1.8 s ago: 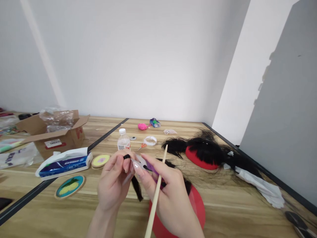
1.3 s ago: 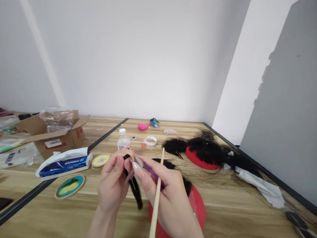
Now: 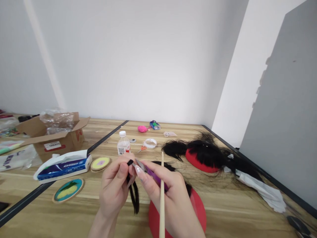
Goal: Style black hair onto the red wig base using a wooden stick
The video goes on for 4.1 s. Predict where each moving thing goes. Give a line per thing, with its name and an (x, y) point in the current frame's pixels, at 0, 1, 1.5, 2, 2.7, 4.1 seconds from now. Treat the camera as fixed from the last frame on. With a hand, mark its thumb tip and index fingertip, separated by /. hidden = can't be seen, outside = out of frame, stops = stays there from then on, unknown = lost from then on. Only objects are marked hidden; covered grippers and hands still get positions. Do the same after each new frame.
wooden stick: (162, 198) (182, 192) (186, 192) (185, 192) (190, 200) (179, 194)
purple thread snips: (152, 175) (161, 175) (167, 178) (162, 179) (156, 176) (154, 183)
thin lock of black hair: (133, 188) (137, 201) (145, 192) (136, 209) (140, 198) (139, 201)
left hand: (127, 164)/(131, 176) (141, 189)/(149, 194) (141, 199)/(151, 200) (141, 192)/(146, 199) (132, 162)/(133, 180) (131, 174)/(138, 193)
right hand: (139, 176)/(130, 163) (153, 181)/(148, 175) (158, 183)/(163, 181) (157, 179)/(152, 177) (158, 166)/(148, 154) (156, 177)/(145, 167)

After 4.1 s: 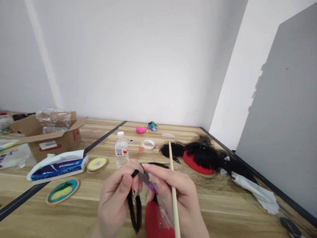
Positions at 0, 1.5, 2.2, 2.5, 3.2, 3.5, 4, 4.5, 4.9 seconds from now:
wooden stick: (174, 195) (172, 198) (172, 196) (170, 195) (166, 192) (172, 193) (170, 193) (165, 193) (166, 195)
purple thread snips: (151, 184) (151, 188) (152, 183) (151, 182) (151, 178) (157, 181) (157, 180) (154, 179) (153, 181)
thin lock of black hair: (135, 202) (137, 210) (140, 204) (138, 204) (138, 197) (138, 204) (138, 204) (134, 208) (134, 212)
left hand: (128, 175)/(135, 194) (136, 189)/(139, 203) (136, 179)/(141, 196) (135, 177)/(141, 195) (135, 173)/(140, 189) (138, 171)/(140, 191) (138, 173)/(140, 193) (133, 175)/(135, 193) (133, 176)/(134, 197)
right hand: (153, 179)/(142, 169) (149, 177)/(138, 178) (154, 180)/(145, 171) (153, 179)/(145, 169) (153, 176)/(142, 163) (151, 189)/(146, 163) (154, 187)/(144, 164) (150, 186)/(138, 166) (150, 191)/(140, 171)

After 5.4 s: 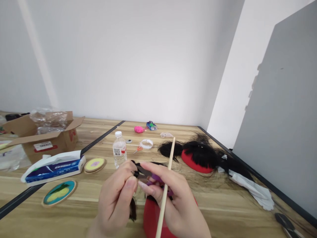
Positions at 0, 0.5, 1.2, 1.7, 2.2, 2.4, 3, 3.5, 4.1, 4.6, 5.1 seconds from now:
thin lock of black hair: (133, 205) (133, 212) (133, 213) (134, 213) (134, 215) (134, 209) (134, 204) (133, 202) (135, 205) (135, 203) (135, 203)
left hand: (131, 177)/(138, 191) (131, 178)/(136, 193) (133, 178)/(135, 194) (133, 177)/(136, 195) (134, 177)/(139, 193) (132, 174)/(136, 191) (133, 175)/(139, 189) (134, 173)/(137, 189) stops
right hand: (146, 190)/(140, 166) (150, 189)/(135, 172) (153, 187)/(138, 172) (153, 186)/(137, 172) (153, 185)/(138, 173) (149, 184)/(136, 168) (151, 184)/(140, 163) (153, 182)/(137, 168) stops

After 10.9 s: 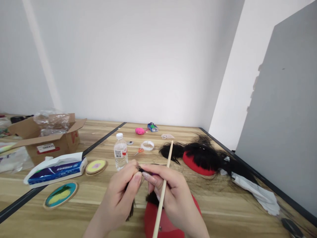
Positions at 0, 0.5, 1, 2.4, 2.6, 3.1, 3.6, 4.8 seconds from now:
wooden stick: (163, 192) (161, 191) (162, 191) (182, 171) (189, 167) (202, 181) (153, 197) (140, 183)
purple thread snips: hidden hidden hidden (178, 160) (186, 161) (195, 159) hidden (137, 180)
thin lock of black hair: (132, 206) (133, 206) (132, 208) (125, 190) (124, 192) (134, 193) (136, 190) (94, 189)
left hand: (136, 173)/(136, 192) (134, 173)/(135, 192) (134, 174)/(136, 192) (119, 159)/(116, 183) (116, 159)/(109, 180) (132, 160)/(130, 184) (136, 162)/(134, 175) (92, 155)/(86, 169)
right hand: (148, 179)/(138, 170) (146, 179)/(136, 170) (147, 179)/(136, 171) (171, 161)/(171, 147) (178, 161)/(177, 154) (187, 158)/(183, 159) (156, 175)/(150, 177) (132, 183)/(132, 184)

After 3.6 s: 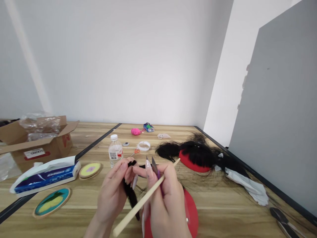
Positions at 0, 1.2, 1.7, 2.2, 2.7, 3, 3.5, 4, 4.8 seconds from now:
wooden stick: (147, 197) (136, 184) (124, 200) (154, 167) (173, 167) (138, 188) (140, 194) (169, 195) (134, 193)
purple thread snips: hidden (131, 181) (126, 190) (121, 200) stops
thin lock of black hair: (130, 191) (86, 194) (96, 200) (92, 209) (106, 195) (120, 188) (126, 163) (115, 184) (127, 174)
left hand: (129, 164)/(128, 176) (84, 158)/(77, 173) (81, 157)/(70, 175) (84, 164)/(68, 180) (98, 158)/(93, 177) (115, 158)/(115, 174) (123, 163)/(127, 176) (115, 160)/(115, 177) (125, 160)/(128, 174)
right hand: (150, 175)/(144, 177) (127, 185)/(127, 185) (127, 208)/(123, 204) (142, 161)/(145, 156) (158, 159)/(160, 158) (113, 192)/(123, 174) (124, 180)/(122, 183) (158, 197)/(154, 187) (125, 179)/(121, 182)

